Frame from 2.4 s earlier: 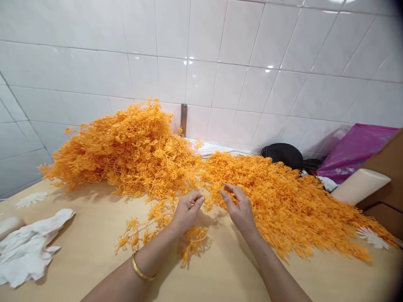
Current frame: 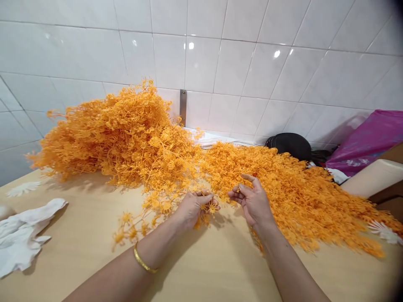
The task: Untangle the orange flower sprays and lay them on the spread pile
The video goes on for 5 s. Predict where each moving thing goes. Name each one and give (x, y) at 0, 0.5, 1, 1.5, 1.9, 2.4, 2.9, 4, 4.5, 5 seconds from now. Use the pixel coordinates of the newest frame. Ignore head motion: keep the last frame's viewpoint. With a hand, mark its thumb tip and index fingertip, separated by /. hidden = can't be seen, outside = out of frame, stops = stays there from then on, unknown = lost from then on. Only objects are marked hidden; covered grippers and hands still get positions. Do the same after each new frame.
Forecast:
orange plastic flower spray: (171, 210) (166, 210) (162, 205) (162, 206) (164, 203) (161, 203) (164, 205) (164, 207) (170, 205) (174, 210)
left hand: (217, 197)/(215, 198) (216, 197)/(212, 198) (208, 187)/(208, 187) (205, 188)/(207, 188) (201, 183)/(206, 183) (201, 181)/(206, 178) (205, 184)/(211, 182) (204, 185)/(211, 186) (211, 189)/(215, 191) (227, 220)/(224, 223)
right hand: (239, 182)/(241, 179) (231, 182)/(234, 188) (223, 186)/(223, 194) (207, 203)/(205, 204) (219, 197)/(217, 194) (206, 208)/(208, 217) (204, 198)/(203, 199) (204, 203)/(201, 209) (231, 189)/(233, 191) (209, 207)/(205, 202)

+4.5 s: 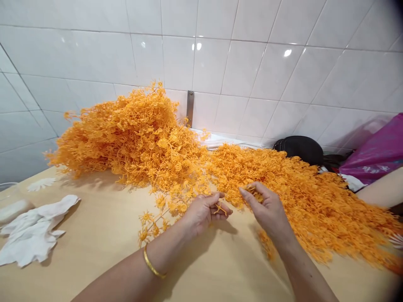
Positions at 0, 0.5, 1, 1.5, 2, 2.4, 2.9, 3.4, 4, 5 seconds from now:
orange plastic flower spray: (178, 206) (181, 212) (180, 212) (182, 211) (182, 212) (183, 216) (182, 212) (189, 206) (191, 202) (187, 203)
left hand: (218, 192)/(223, 194) (236, 225)/(232, 227) (218, 208)/(215, 210) (225, 213)/(217, 219) (216, 205)/(223, 212) (220, 227)/(219, 225) (221, 221)/(218, 225) (228, 217)/(228, 215) (224, 214)/(223, 223) (215, 204)/(216, 210)
right hand: (240, 193)/(241, 195) (217, 211)/(213, 205) (225, 202)/(223, 202) (228, 196)/(228, 203) (228, 199)/(226, 192) (218, 206)/(217, 214) (218, 210)/(218, 214) (264, 182)/(263, 193) (221, 202)/(217, 194) (226, 194)/(231, 199)

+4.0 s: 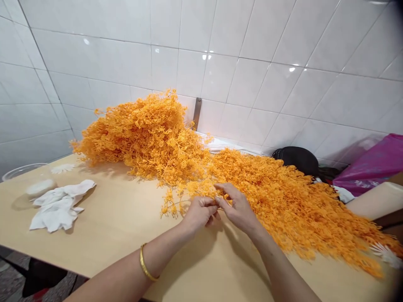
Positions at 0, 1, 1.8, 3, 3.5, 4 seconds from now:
orange plastic flower spray: (194, 194) (189, 195) (189, 197) (198, 198) (202, 199) (198, 204)
left hand: (222, 207)/(220, 214) (214, 197)/(215, 204) (218, 206)/(217, 211) (213, 202)/(215, 199) (203, 191)/(208, 192) unknown
right hand: (220, 196)/(217, 189) (224, 190)/(228, 195) (258, 187)/(261, 188) (229, 190)/(225, 192) (227, 194)/(226, 192) (219, 193)/(216, 194)

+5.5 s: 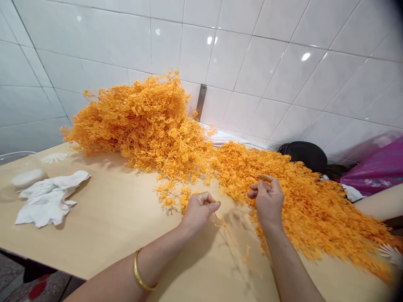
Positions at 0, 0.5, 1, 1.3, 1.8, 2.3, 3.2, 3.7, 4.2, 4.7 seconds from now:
orange plastic flower spray: (198, 206) (201, 205) (194, 207) (196, 207) (192, 203) (191, 205) (190, 203) (190, 204) (190, 206) (190, 209)
left hand: (221, 202)/(211, 208) (222, 205)/(217, 209) (223, 197)/(221, 204) (224, 203)/(221, 208) (211, 194)/(207, 195) (216, 197)/(208, 199) (212, 194)/(206, 198) (209, 188)/(207, 198) (217, 200)/(214, 204) (225, 202)/(219, 209)
right hand: (261, 180)/(259, 181) (231, 190)/(228, 191) (226, 194)/(232, 203) (228, 192)/(233, 198) (211, 212)/(218, 205) (219, 194)/(222, 206) (243, 184)/(240, 180) (221, 197)/(220, 193) (231, 188)/(231, 192) (232, 188)/(233, 194)

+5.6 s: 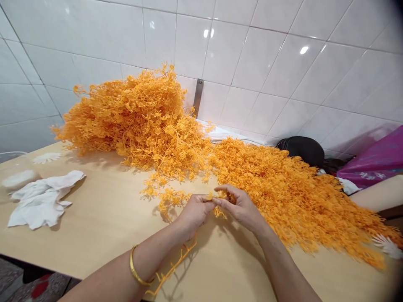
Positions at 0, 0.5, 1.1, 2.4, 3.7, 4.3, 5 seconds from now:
orange plastic flower spray: (186, 210) (187, 209) (186, 209) (178, 208) (178, 208) (178, 206) (178, 217)
left hand: (222, 200)/(219, 208) (228, 199)/(220, 205) (224, 208)/(216, 214) (213, 187)/(209, 193) (211, 187)/(205, 193) (214, 188)/(210, 201) (228, 208)/(214, 221)
right hand: (217, 197)/(215, 193) (232, 180)/(231, 190) (217, 195)/(213, 190) (213, 193)/(215, 193) (216, 194)/(216, 190) (218, 195)/(211, 199) (250, 177)/(249, 186)

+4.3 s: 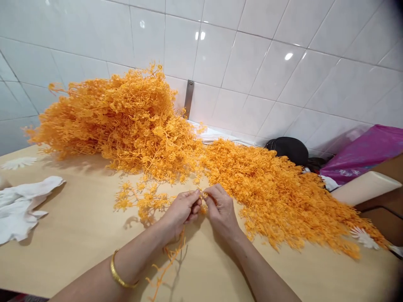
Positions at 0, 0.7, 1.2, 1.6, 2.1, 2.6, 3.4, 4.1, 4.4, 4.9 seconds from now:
orange plastic flower spray: (167, 210) (166, 222) (164, 242) (159, 241) (152, 250) (146, 266) (161, 248) (172, 235) (179, 228) (186, 209)
left hand: (204, 190)/(200, 204) (217, 210)/(203, 224) (219, 276)/(215, 262) (204, 263)/(196, 258) (146, 237)/(127, 255) (147, 223)/(141, 227) (171, 234)/(168, 210) (178, 215)/(176, 222) (182, 216)/(178, 211) (180, 206)/(179, 208)
right hand: (208, 196)/(201, 201) (239, 177)/(238, 187) (247, 200)/(247, 188) (210, 250)/(201, 244) (198, 291)/(190, 286) (211, 277)/(201, 270) (211, 200)/(208, 195) (207, 192)/(205, 191) (205, 186)/(205, 184) (212, 179)/(211, 186)

